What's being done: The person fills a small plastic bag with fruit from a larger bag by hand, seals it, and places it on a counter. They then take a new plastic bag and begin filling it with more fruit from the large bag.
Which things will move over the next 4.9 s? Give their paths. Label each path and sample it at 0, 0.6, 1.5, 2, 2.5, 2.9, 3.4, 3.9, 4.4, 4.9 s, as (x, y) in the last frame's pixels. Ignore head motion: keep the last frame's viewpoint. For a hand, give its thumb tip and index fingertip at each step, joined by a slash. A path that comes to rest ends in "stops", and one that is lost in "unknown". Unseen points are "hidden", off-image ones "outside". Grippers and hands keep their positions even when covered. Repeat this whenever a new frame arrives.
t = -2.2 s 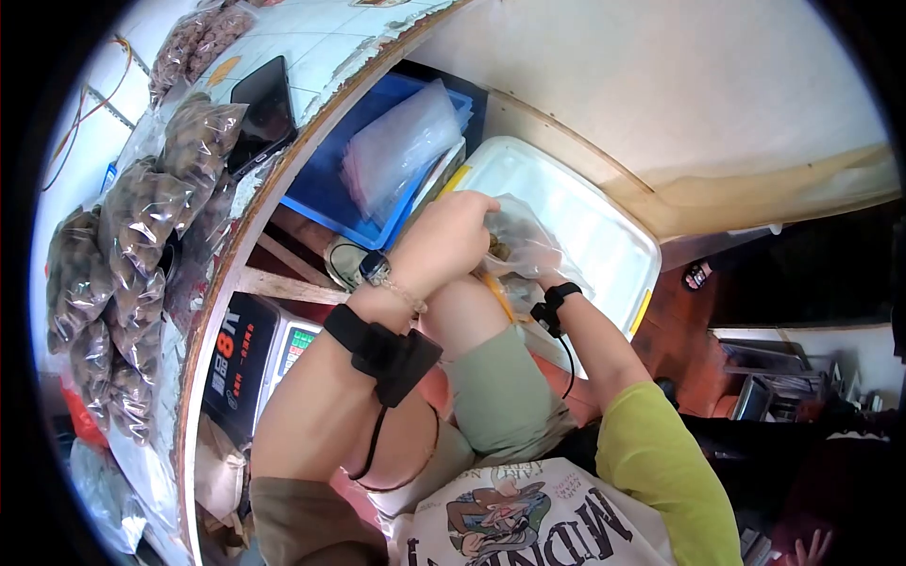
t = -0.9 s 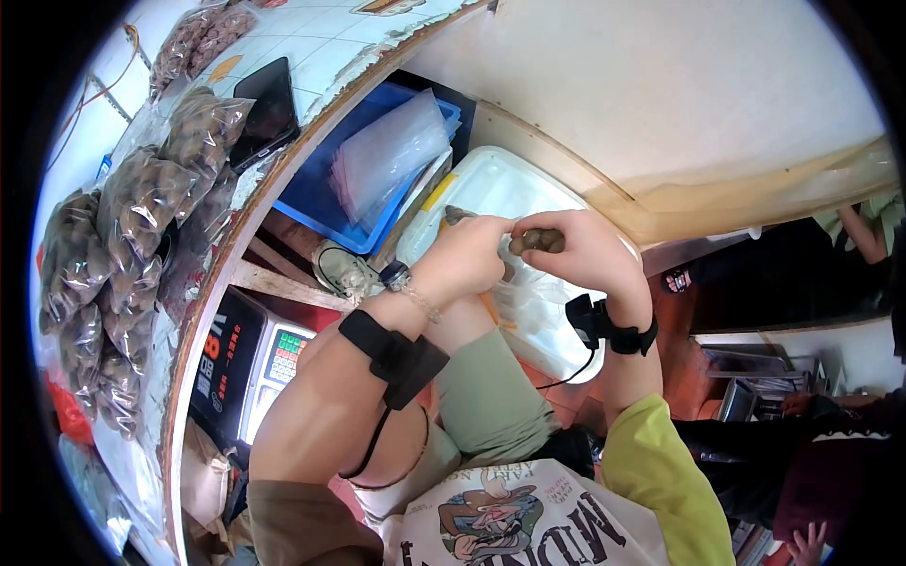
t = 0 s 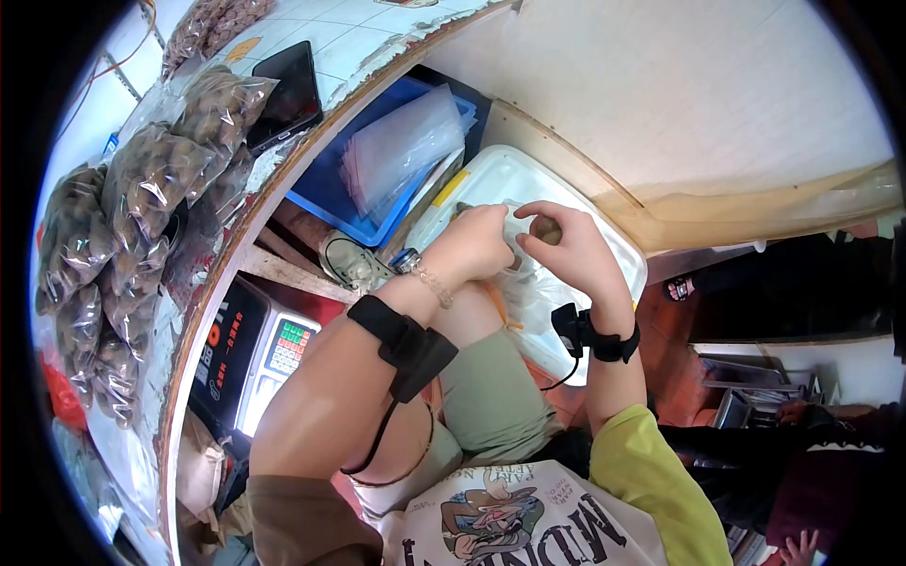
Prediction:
small clear zip bag: (515, 246) (520, 245) (520, 246) (517, 245) (510, 237) (507, 219) (503, 210) (511, 211) (522, 221) (535, 264)
handful of green-brown fruit: (545, 229) (551, 193) hidden hidden hidden hidden hidden hidden hidden hidden
left hand: (508, 252)/(503, 216) (513, 257)/(508, 215) (507, 251)/(511, 209) (498, 247)/(507, 206) (484, 234)/(495, 199) (480, 215)/(484, 185) (475, 205)/(478, 175) (483, 208)/(490, 179) (495, 219)/(503, 188) (499, 258)/(529, 220)
right hand: (522, 235)/(523, 214) (524, 178)/(530, 174) (560, 178)/(549, 175) (590, 189)/(561, 171) (549, 300)/(544, 308) (526, 278)/(532, 253) (502, 281)/(506, 250) (491, 291)/(505, 266) (492, 285)/(504, 268) (483, 267)/(491, 254)

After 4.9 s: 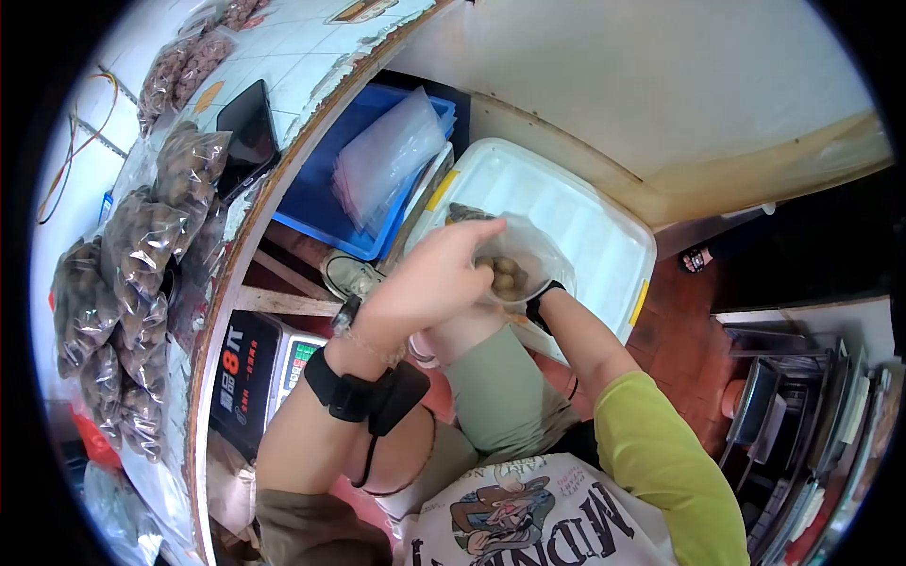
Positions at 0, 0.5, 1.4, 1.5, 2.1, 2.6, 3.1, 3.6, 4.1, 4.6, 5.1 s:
small clear zip bag: (512, 266) (511, 288) (507, 296) (511, 310) (501, 282) (499, 278) (498, 273) (496, 274) (502, 279) (487, 286) (491, 276)
handful of green-brown fruit: hidden hidden hidden hidden hidden hidden hidden hidden (585, 235) (501, 263) (524, 247)
left hand: (472, 266)/(502, 220) (467, 290)/(522, 264) (460, 281)/(482, 268) (476, 291)/(500, 277) (459, 291)/(484, 274) (454, 285)/(470, 263) (459, 274)/(478, 254) (458, 276)/(475, 251) (468, 285)/(477, 240) stops
right hand: (484, 265)/(491, 250) (480, 266)/(488, 251) (483, 264)/(490, 249) (481, 263)/(487, 249) (486, 258)/(487, 245) (494, 245)/(490, 235) (505, 234)/(501, 230) (517, 243)/(506, 244) (563, 248)/(558, 218) (494, 280)/(481, 247) (490, 187)/(486, 188)

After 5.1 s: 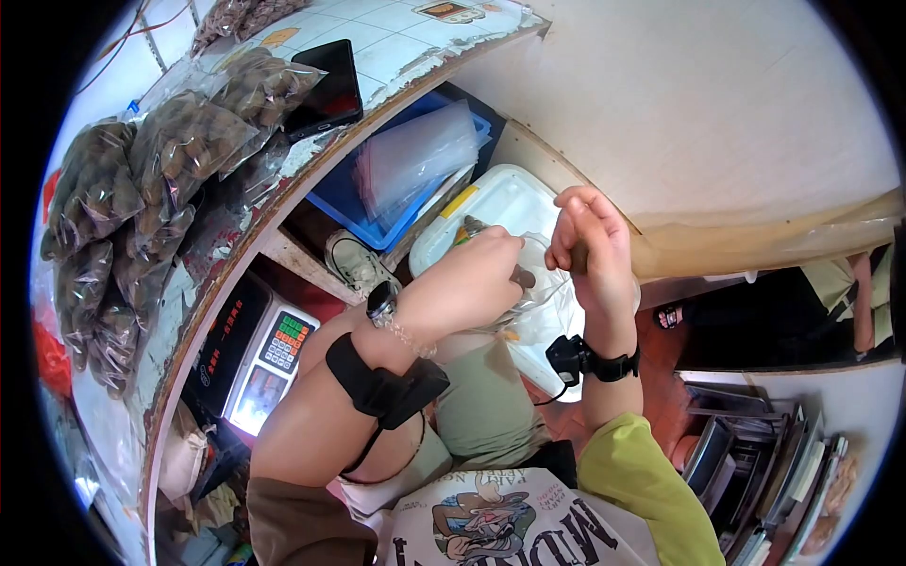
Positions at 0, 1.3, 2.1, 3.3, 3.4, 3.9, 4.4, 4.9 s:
small clear zip bag: (529, 280) (520, 279) (497, 312) (507, 299) stops
left hand: (504, 282)/(518, 243) (486, 277)/(505, 228) (451, 281)/(446, 275) (466, 275)/(464, 265) (467, 276)/(465, 263) (468, 281)/(467, 265) (474, 284)/(471, 263) (477, 282)/(476, 262)
right hand: (560, 202)/(553, 203) (568, 285)/(558, 269) (560, 311)/(555, 306) (496, 282)/(497, 270) (495, 290)/(498, 269) (492, 268)/(493, 252) (494, 272)/(496, 257) (490, 279)/(490, 267)

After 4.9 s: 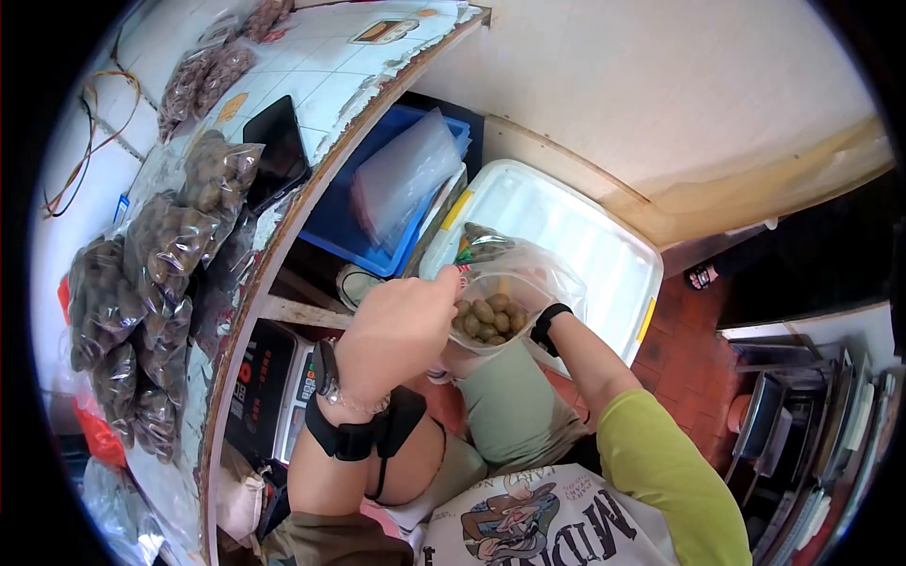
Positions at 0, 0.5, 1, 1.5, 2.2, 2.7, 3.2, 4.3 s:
right hand: (500, 282)/(499, 269) (495, 283)/(495, 273) (493, 280)/(495, 273) (498, 282)/(500, 277) (505, 278)/(509, 278) (519, 253)/(513, 256) (535, 244)/(525, 242) (525, 275)/(520, 277)

